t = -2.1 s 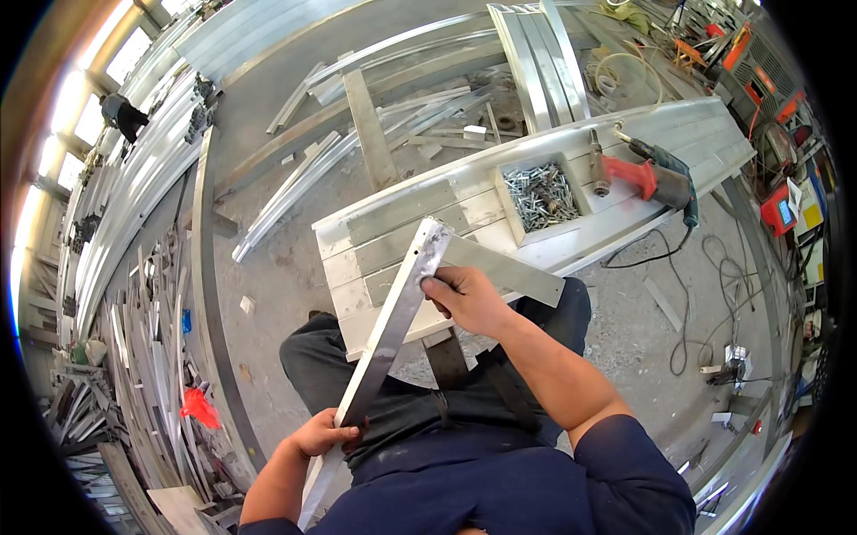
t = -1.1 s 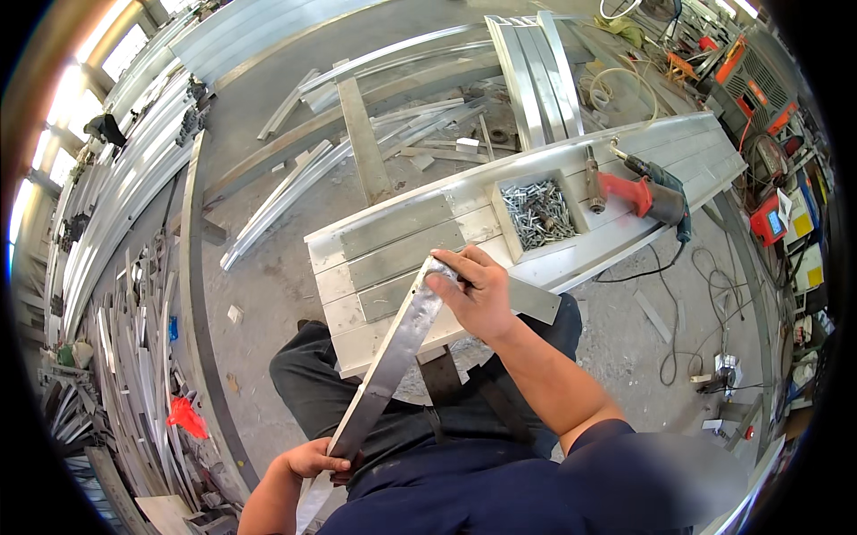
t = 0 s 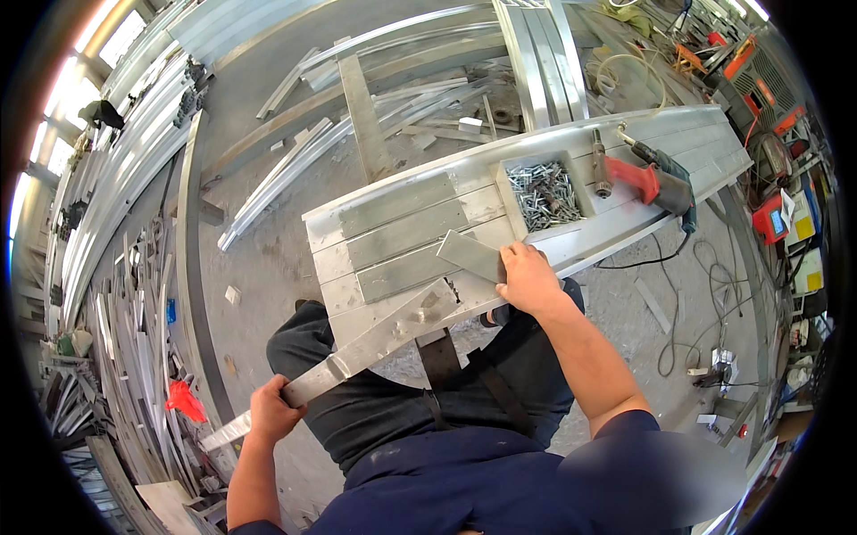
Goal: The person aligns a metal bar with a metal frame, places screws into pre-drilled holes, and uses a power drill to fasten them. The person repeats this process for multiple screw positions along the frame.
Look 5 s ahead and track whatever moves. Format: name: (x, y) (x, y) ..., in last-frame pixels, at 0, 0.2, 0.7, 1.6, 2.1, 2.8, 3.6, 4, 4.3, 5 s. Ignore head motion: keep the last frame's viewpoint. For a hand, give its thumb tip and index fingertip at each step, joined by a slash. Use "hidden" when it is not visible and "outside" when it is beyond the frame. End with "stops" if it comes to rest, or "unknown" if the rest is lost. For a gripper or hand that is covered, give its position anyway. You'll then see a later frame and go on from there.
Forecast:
long aluminum bar: (315, 381) (305, 379) (301, 366) (286, 394) (151, 419) (209, 379) (267, 361) (286, 355) (291, 354) (296, 354)
flat rectangular metal plate: (493, 263) (485, 262) (412, 305) (385, 328) (263, 347) (288, 333) hidden hidden hidden hidden
left hand: (305, 406)/(290, 395) (293, 401)/(280, 391) (286, 381)/(277, 372) (272, 407)/(264, 400) (124, 437)/(120, 428) (200, 397)/(199, 387) (276, 370)/(274, 359) (292, 364)/(288, 353) stops
right hand: (502, 284)/(506, 258) (503, 283)/(507, 253) (492, 309)/(464, 272) (427, 362)/(409, 341) (242, 382)/(230, 371) (292, 363)/(285, 354) (496, 293)/(514, 258) (498, 289)/(520, 253) stops

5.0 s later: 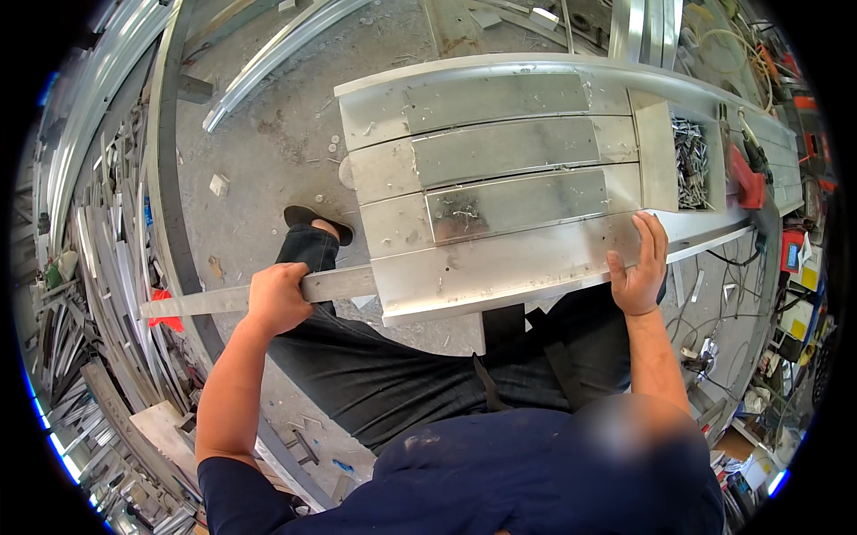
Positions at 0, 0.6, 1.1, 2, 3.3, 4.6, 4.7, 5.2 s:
long aluminum bar: (305, 288) (305, 288) (307, 289) (316, 274) (302, 276) (184, 358) (163, 377) (162, 413)
flat rectangular metal plate: hidden hidden hidden hidden hidden (311, 319) (301, 319) (379, 312)
left hand: (304, 298)/(298, 288) (304, 300)/(296, 289) (303, 300)/(297, 289) (325, 287)/(321, 272) (303, 288)/(299, 275) (182, 369)/(178, 359) (164, 385)/(160, 374) (166, 410)/(154, 402)
right hand: (608, 250)/(636, 216) (609, 249)/(637, 216) (610, 248)/(636, 217) (625, 251)/(643, 223) (612, 244)/(636, 216) (325, 336)/(287, 280) (314, 332)/(287, 291) (389, 314)/(375, 295)

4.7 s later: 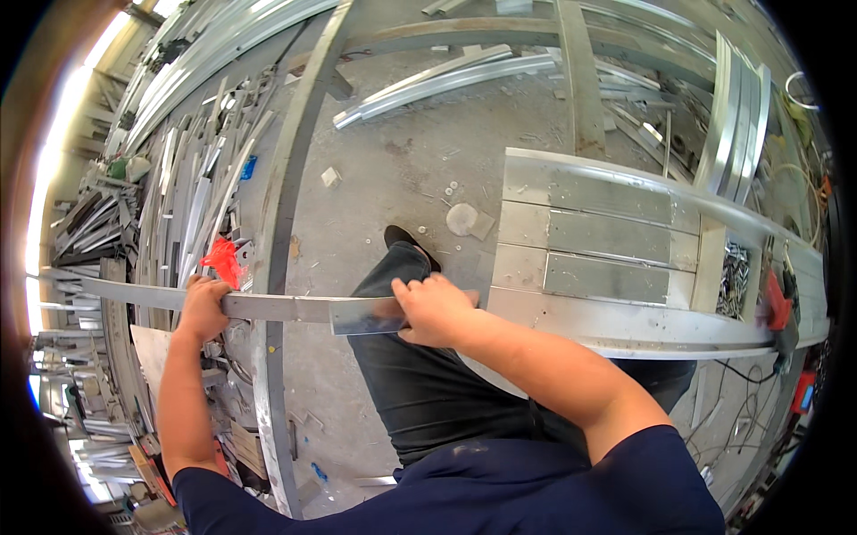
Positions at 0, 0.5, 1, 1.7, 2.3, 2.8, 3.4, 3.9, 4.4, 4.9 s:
long aluminum bar: (233, 305) (244, 328) (439, 296) (438, 288) (413, 284) (390, 276) (294, 304) (241, 309) (300, 290) (381, 291)
flat rectangular metal plate: (399, 314) (507, 316) (704, 379) (676, 366) (628, 338) (584, 320) (513, 316) (402, 314) (433, 311) hidden
left hand: (220, 314)/(223, 303) (232, 331)/(226, 318) (502, 324)/(503, 311) (486, 310)/(486, 298) (441, 293)/(441, 281) (408, 283)/(408, 269) (274, 300)/(279, 286) (221, 314)/(220, 304) (291, 299)/(292, 288) (375, 300)/(376, 287)
right hand: (405, 330)/(397, 287) (509, 322)/(514, 300) (701, 395)/(716, 379) (670, 380)/(684, 367) (627, 356)/(641, 340) (588, 337)/(602, 320) (509, 330)/(521, 305) (409, 322)/(406, 301) (468, 330)/(476, 275) (640, 328)/(655, 329)

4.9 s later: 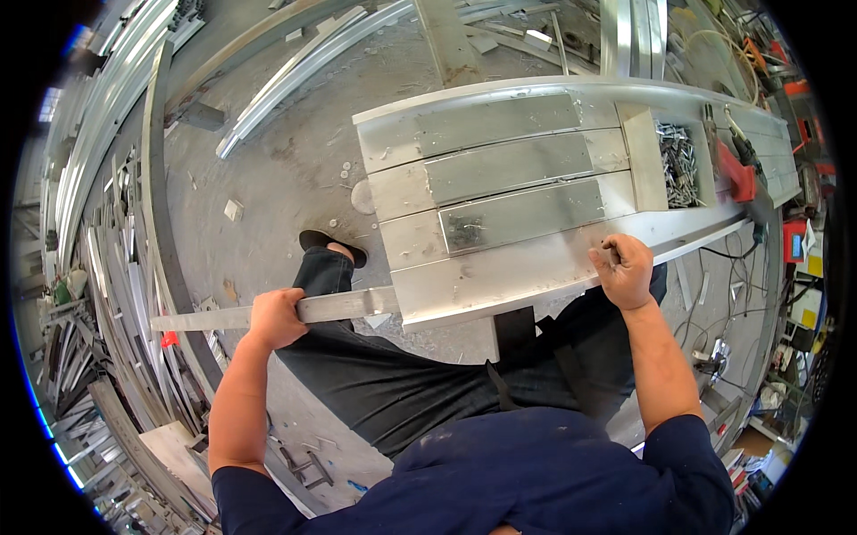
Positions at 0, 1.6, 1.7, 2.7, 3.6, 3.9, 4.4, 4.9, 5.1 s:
long aluminum bar: (303, 310) (332, 308) (332, 308) (336, 307) (337, 306) (338, 302) (348, 294) (353, 291) (344, 292)
left hand: (301, 322)/(297, 309) (331, 319)/(326, 309) (331, 320)/(326, 310) (339, 318)/(332, 306) (339, 317)/(332, 305) (339, 312)/(334, 299) (350, 304)/(344, 292) stops

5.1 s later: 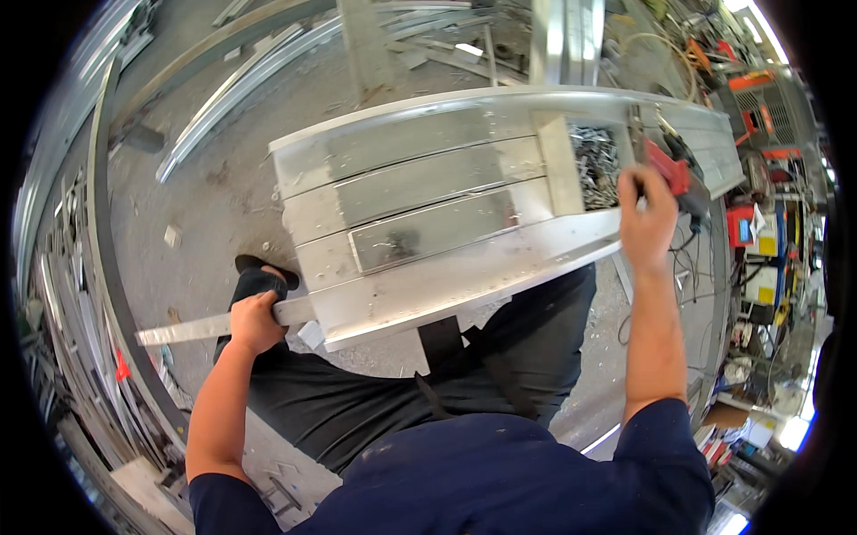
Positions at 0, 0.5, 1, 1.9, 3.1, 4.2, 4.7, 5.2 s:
small silver rivet: hidden hidden hidden (384, 287) (372, 301) stops
right hand: (616, 181)/(620, 172) (593, 176)/(602, 173) (578, 167)/(587, 163) (397, 286)/(393, 280) (573, 166)/(578, 163) (527, 255)/(525, 246) (521, 258)/(519, 251) (519, 259)/(518, 252)

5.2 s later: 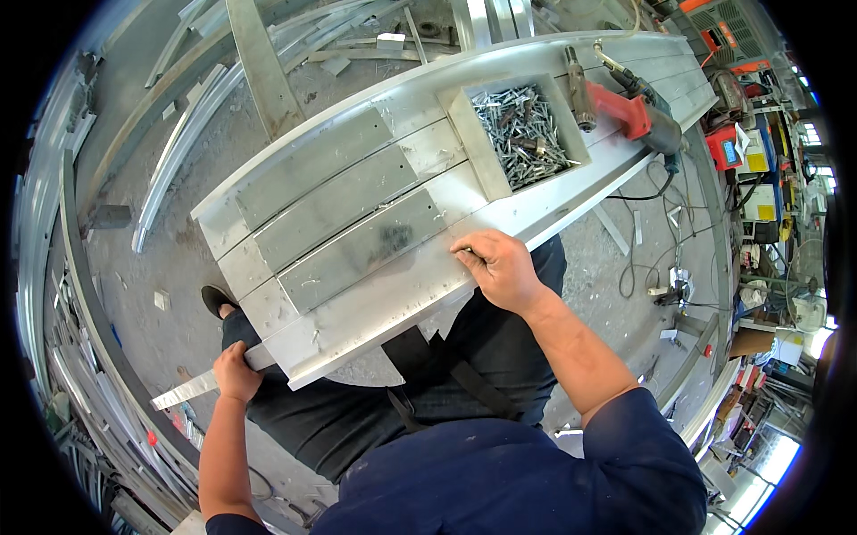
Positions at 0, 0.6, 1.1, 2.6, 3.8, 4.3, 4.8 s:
red pneumatic rivet gun: (621, 108) (621, 108) (621, 108) (621, 108) (656, 265) (568, 282) (567, 263)
right hand: (460, 256)/(457, 250) (459, 259)/(454, 252) (468, 254)/(465, 247) (469, 252)/(475, 235) (620, 273)/(619, 247) (525, 310)/(535, 278) (523, 297)/(535, 271)

